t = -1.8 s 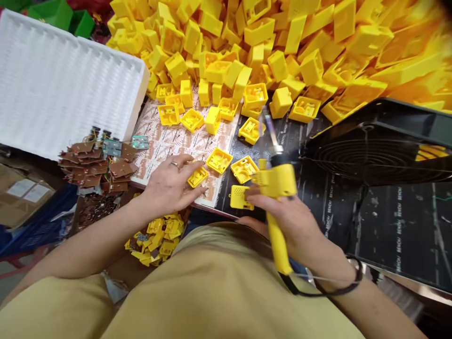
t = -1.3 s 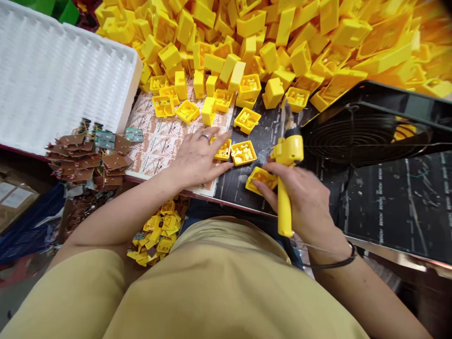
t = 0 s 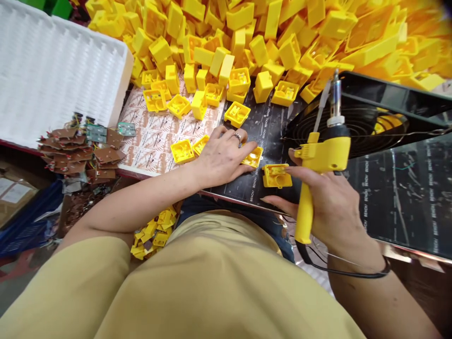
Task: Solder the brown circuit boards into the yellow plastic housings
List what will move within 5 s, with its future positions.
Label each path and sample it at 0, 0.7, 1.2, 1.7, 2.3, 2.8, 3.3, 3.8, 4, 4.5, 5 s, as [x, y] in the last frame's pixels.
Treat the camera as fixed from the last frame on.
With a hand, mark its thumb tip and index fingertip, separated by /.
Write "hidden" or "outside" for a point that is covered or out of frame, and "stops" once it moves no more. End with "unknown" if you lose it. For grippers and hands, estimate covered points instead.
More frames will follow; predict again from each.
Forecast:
yellow soldering gun: [323, 156] [296, 151] [277, 148] [282, 150] [287, 151] [217, 135] [229, 128] [252, 122] [248, 128] [230, 139] [235, 131]
yellow plastic housing: [277, 176] [271, 177] [267, 175] [279, 176] stops
yellow plastic housing: [252, 157] [249, 169] stops
yellow plastic housing: [201, 145] [220, 154] [226, 166] stops
yellow plastic housing: [182, 152] [183, 155] [183, 156] [211, 162] [210, 161] [211, 165] stops
small green and brown circuit board: [126, 129] [126, 129] [126, 129] [126, 129] [75, 95] [174, 162] [205, 166] [213, 156] [206, 166] [194, 172] [181, 165]
left hand: [252, 166]/[250, 146] [214, 162]/[228, 135] [194, 166]/[195, 146] [208, 168]/[208, 137] [62, 88]/[67, 95] [176, 162]/[177, 157] [166, 140]/[197, 140] [179, 162]/[175, 145] [184, 155]/[197, 151] [184, 146]/[197, 147] [176, 135]/[194, 139]
right hand: [266, 192]/[278, 168] [256, 187]/[262, 164] [252, 182]/[257, 161] [255, 180]/[256, 157] [252, 178]/[257, 152] [203, 176]/[200, 156] [203, 165]/[218, 146] [212, 160]/[228, 145] [206, 167]/[222, 153] [200, 174]/[210, 161] [200, 177]/[213, 151]

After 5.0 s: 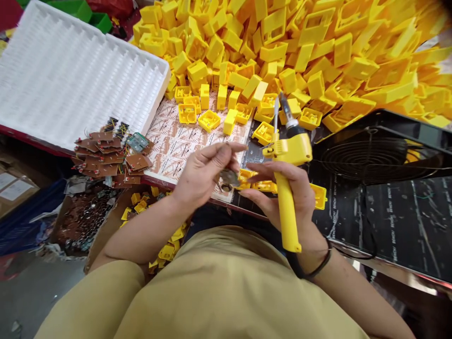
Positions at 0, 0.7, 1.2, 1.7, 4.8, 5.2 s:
yellow soldering gun: [290, 151] [294, 189] [297, 213] [300, 212] [282, 161] [287, 159]
yellow plastic housing: [265, 186] [265, 186] [265, 186] [265, 186] [260, 186] [254, 179]
small green and brown circuit board: [137, 142] [137, 142] [137, 142] [137, 142] [141, 144] [171, 93]
left hand: [240, 149]/[247, 154] [226, 183]/[228, 185] [228, 185]/[228, 187] [227, 185]/[229, 187] [147, 150]/[146, 140] [186, 101]/[181, 90]

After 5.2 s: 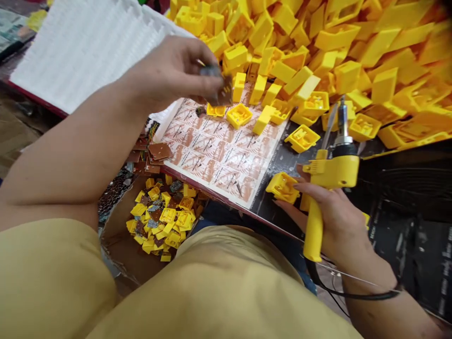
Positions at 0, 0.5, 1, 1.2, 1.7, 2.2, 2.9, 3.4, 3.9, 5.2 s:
yellow soldering gun: [332, 173] [315, 176] [326, 177] [326, 177] [324, 177] [329, 177] [337, 182] hidden hidden [364, 234]
small green and brown circuit board: [212, 77] [247, 177] [247, 177] [247, 176] [236, 169] [224, 161] [245, 189] [251, 193] [257, 197] [257, 197]
left hand: [226, 89]/[220, 75] [212, 156]/[224, 169] [216, 162]/[212, 163] [247, 181]/[230, 163] [237, 163]/[242, 160] [239, 209]/[254, 214] [252, 176]/[250, 178] [263, 185]/[259, 189] [261, 184]/[257, 187] [265, 163]/[236, 167]
right hand: [279, 200]/[292, 186] [275, 204]/[282, 190] [279, 206]/[290, 191] [278, 205]/[291, 190] [282, 205]/[290, 190] [281, 203]/[293, 189] [284, 207]/[298, 191] unknown

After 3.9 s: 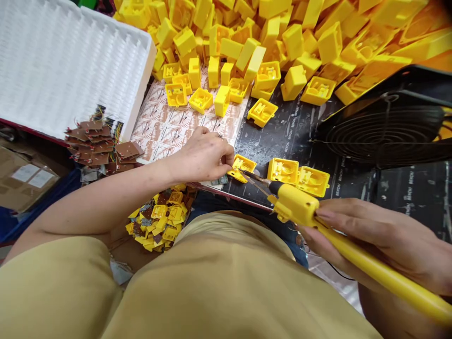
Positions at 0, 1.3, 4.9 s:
yellow soldering gun: hidden [304, 190] [367, 167]
left hand: [226, 165]/[224, 169] [223, 144]/[203, 154] [237, 162]/[239, 160]

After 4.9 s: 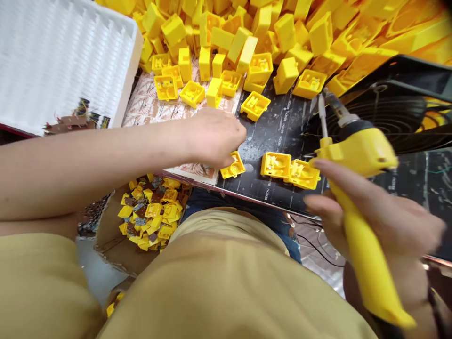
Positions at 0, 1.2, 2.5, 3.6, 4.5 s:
yellow soldering gun: [357, 158] [255, 146] [326, 187] hidden [244, 149]
yellow plastic housing: [276, 166] [227, 171] [223, 171] stops
yellow plastic housing: [232, 166] [238, 132] stops
left hand: [230, 158]/[232, 155] [205, 148]/[204, 150] [206, 162]/[210, 163] [209, 162]/[212, 164] [206, 163]/[208, 162]
right hand: [304, 194]/[307, 171] [227, 181]/[226, 161] [336, 196]/[359, 163] unknown

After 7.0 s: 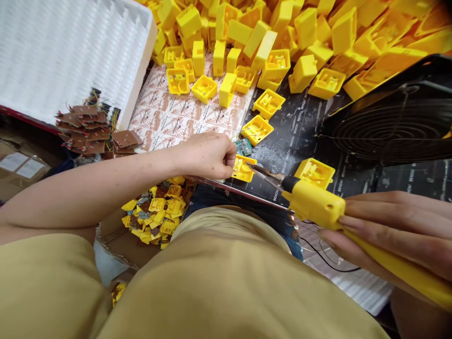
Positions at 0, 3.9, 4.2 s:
yellow soldering gun: [316, 204] hidden [338, 157]
yellow plastic housing: [314, 174] hidden [291, 172]
left hand: [222, 170]/[224, 173] [174, 159]/[186, 147] [267, 121]/[280, 94]

